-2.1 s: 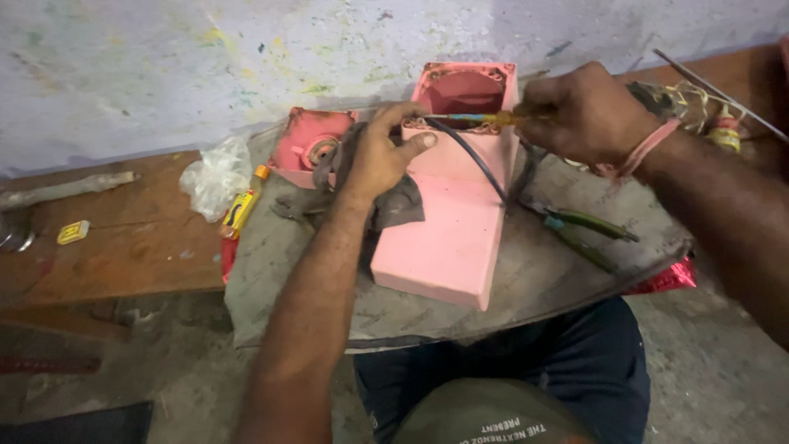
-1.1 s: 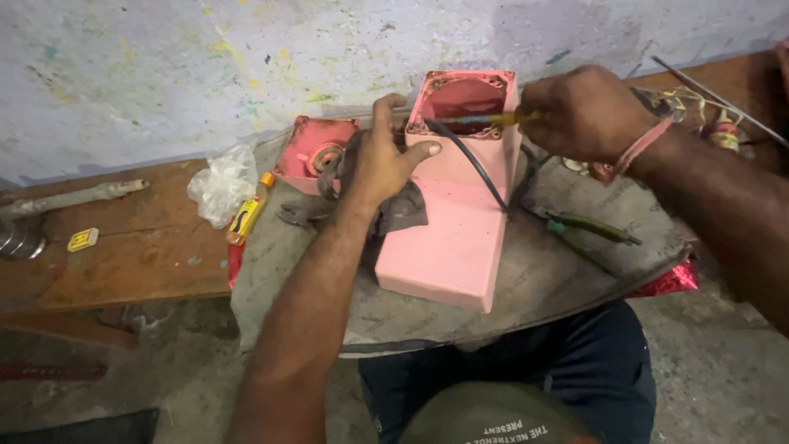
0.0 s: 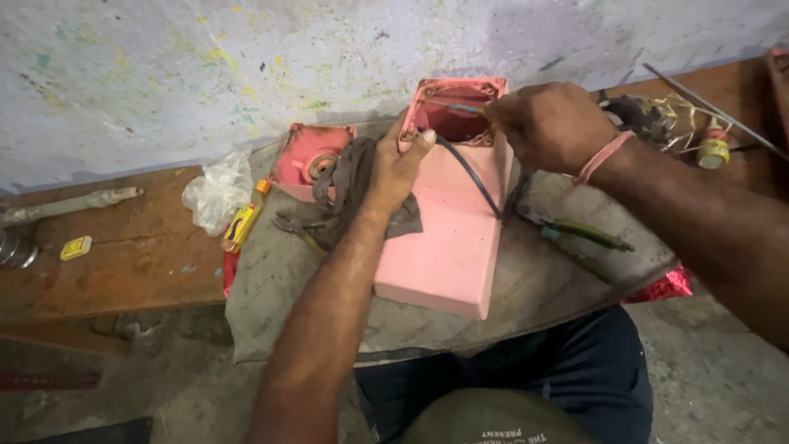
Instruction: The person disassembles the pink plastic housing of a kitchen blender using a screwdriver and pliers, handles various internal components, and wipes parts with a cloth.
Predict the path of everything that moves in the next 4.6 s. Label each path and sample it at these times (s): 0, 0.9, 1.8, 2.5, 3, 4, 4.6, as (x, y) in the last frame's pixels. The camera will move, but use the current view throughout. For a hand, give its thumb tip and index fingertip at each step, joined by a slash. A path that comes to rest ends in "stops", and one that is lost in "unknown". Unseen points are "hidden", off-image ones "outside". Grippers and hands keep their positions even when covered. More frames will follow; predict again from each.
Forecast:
yellow-handled screwdriver: (488, 111) (488, 119) (484, 133) (480, 136) (497, 72) (475, 106) (505, 59)
left hand: (435, 135)/(425, 105) (435, 133)/(426, 99) (435, 135)/(423, 102) (434, 139)/(422, 104) (431, 133)/(418, 102) (420, 117)/(424, 98) (419, 121)/(424, 99)
right hand: (506, 128)/(487, 118) (516, 131)/(491, 115) (515, 146)/(499, 123) (517, 153)/(489, 131) (506, 103)/(491, 87) (495, 124)/(487, 115) (518, 63)/(508, 52)

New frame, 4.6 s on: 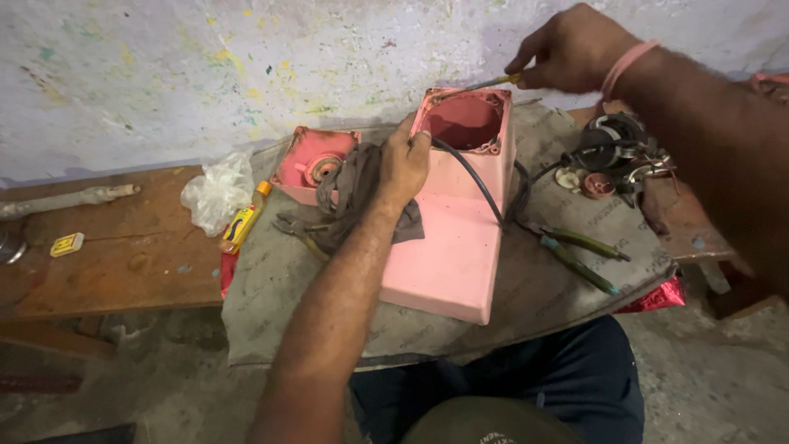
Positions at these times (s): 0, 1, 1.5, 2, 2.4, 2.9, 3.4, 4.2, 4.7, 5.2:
yellow-handled screwdriver: (505, 79) (519, 84) (509, 85) (512, 90) (498, 90) (579, 80) (567, 208) (544, 209) stops
left hand: (422, 135)/(426, 114) (420, 133)/(419, 108) (416, 134)/(416, 109) (425, 132)/(426, 108) (421, 133)/(427, 107) (423, 131)/(425, 113) (423, 130)/(423, 117) (433, 110)/(417, 82) (430, 117)/(420, 88) (428, 109)/(414, 83)
right hand: (519, 83)/(508, 72) (540, 99)/(520, 85) (533, 90)/(519, 80) (533, 99)/(517, 86) (533, 98)/(515, 81) (609, 89)/(595, 69) (593, 219)/(600, 193) (570, 142)/(567, 125) (500, 131)/(494, 127) (488, 141)/(486, 135)

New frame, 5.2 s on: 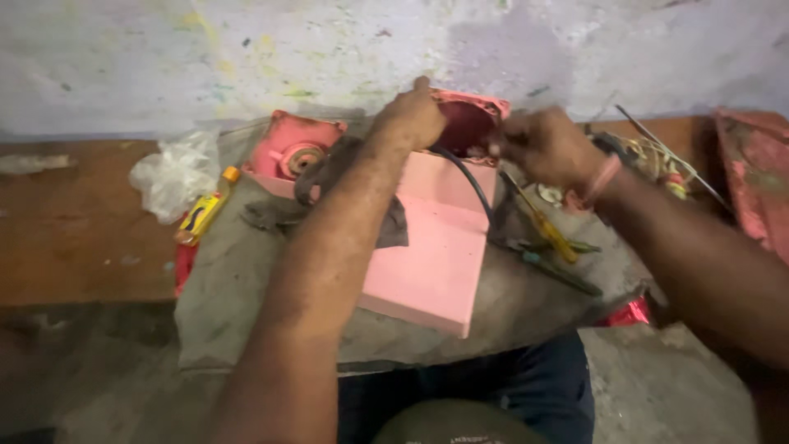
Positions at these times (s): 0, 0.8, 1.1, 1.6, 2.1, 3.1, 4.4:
small piece of sandpaper: (496, 139) (501, 139) (490, 153) (497, 143) (578, 8) (442, 100) (466, 81)
left hand: (431, 109)/(418, 81) (442, 106)/(421, 73) (435, 110)/(417, 81) (433, 108)/(424, 78) (433, 105)/(427, 93) (454, 115)/(435, 108) (410, 47)/(408, 52)
right hand: (496, 149)/(492, 143) (503, 152)/(498, 148) (494, 159)/(486, 152) (503, 150)/(494, 148) (565, 29)/(550, 33) (446, 92)/(462, 84) (468, 82)/(471, 69)

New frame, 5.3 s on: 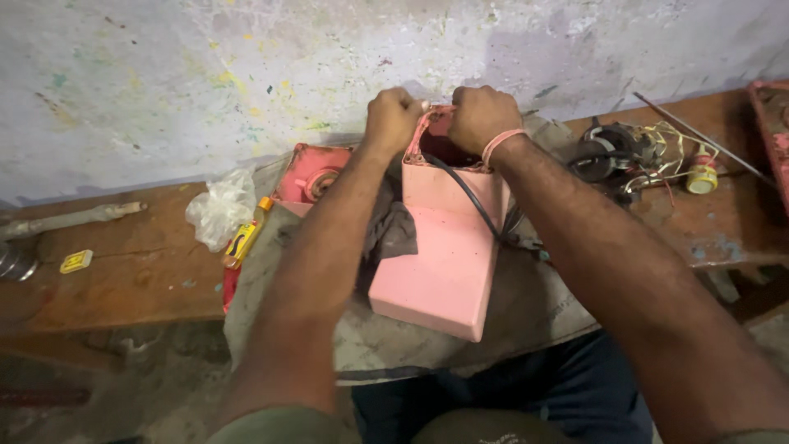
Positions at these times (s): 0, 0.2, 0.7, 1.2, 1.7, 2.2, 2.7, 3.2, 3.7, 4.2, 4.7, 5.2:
small piece of sandpaper: (423, 107) (414, 124) hidden hidden hidden hidden hidden hidden (404, 130) (422, 107) hidden hidden
left hand: (421, 99)/(412, 106) (415, 121)/(413, 125) (419, 113)/(415, 117) (430, 107)/(418, 103) (429, 111)/(409, 110) (420, 107)/(410, 108) (403, 144)/(395, 145) (413, 127)/(411, 129) (412, 146)/(408, 142) (420, 99)/(418, 101) (428, 112)/(417, 107) (439, 109)/(438, 106)

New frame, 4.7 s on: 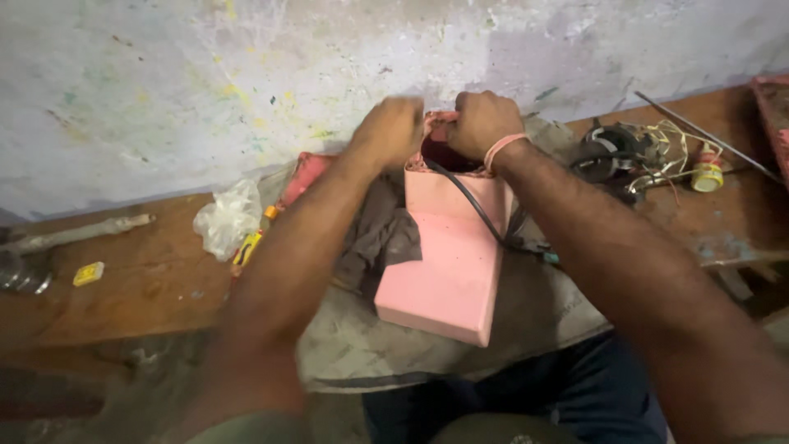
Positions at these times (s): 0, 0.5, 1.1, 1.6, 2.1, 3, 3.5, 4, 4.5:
left hand: (422, 120)/(412, 117) (433, 118)/(432, 114) (425, 139)/(439, 131) (430, 125)/(434, 119) (435, 129)/(442, 127) (435, 119)/(438, 113) (423, 136)/(429, 129) (429, 129)/(418, 123) (459, 87)/(453, 82)
right hand: (445, 124)/(462, 118) (453, 122)/(467, 119) (462, 120)/(471, 117) (459, 122)/(465, 117) (458, 118)/(468, 115) (453, 115)/(469, 114) (461, 121)/(469, 115) (458, 123)/(468, 119) (452, 103)/(454, 91)

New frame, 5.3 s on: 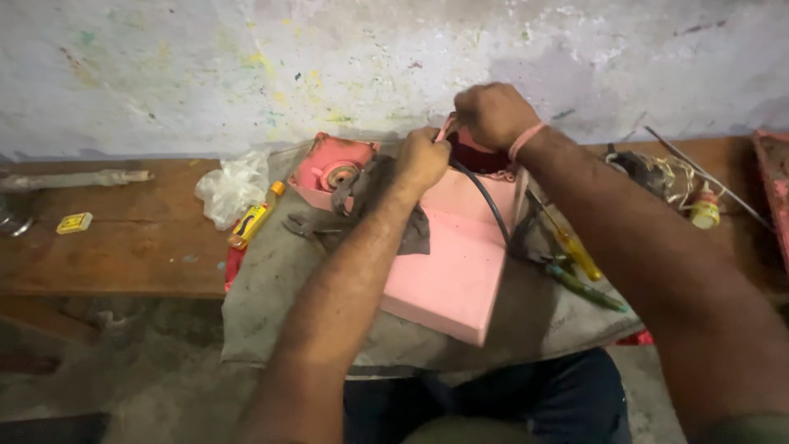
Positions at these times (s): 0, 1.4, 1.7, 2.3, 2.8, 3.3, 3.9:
small piece of sandpaper: (454, 118) (450, 128) (454, 117) (448, 127) (454, 109) (499, 58) (437, 115)
right hand: (466, 120)/(466, 113) (462, 130)/(459, 122) (462, 129)/(457, 121) (459, 130)/(451, 126) (462, 125)/(462, 111) (496, 59)/(501, 69) (449, 130)/(449, 117)

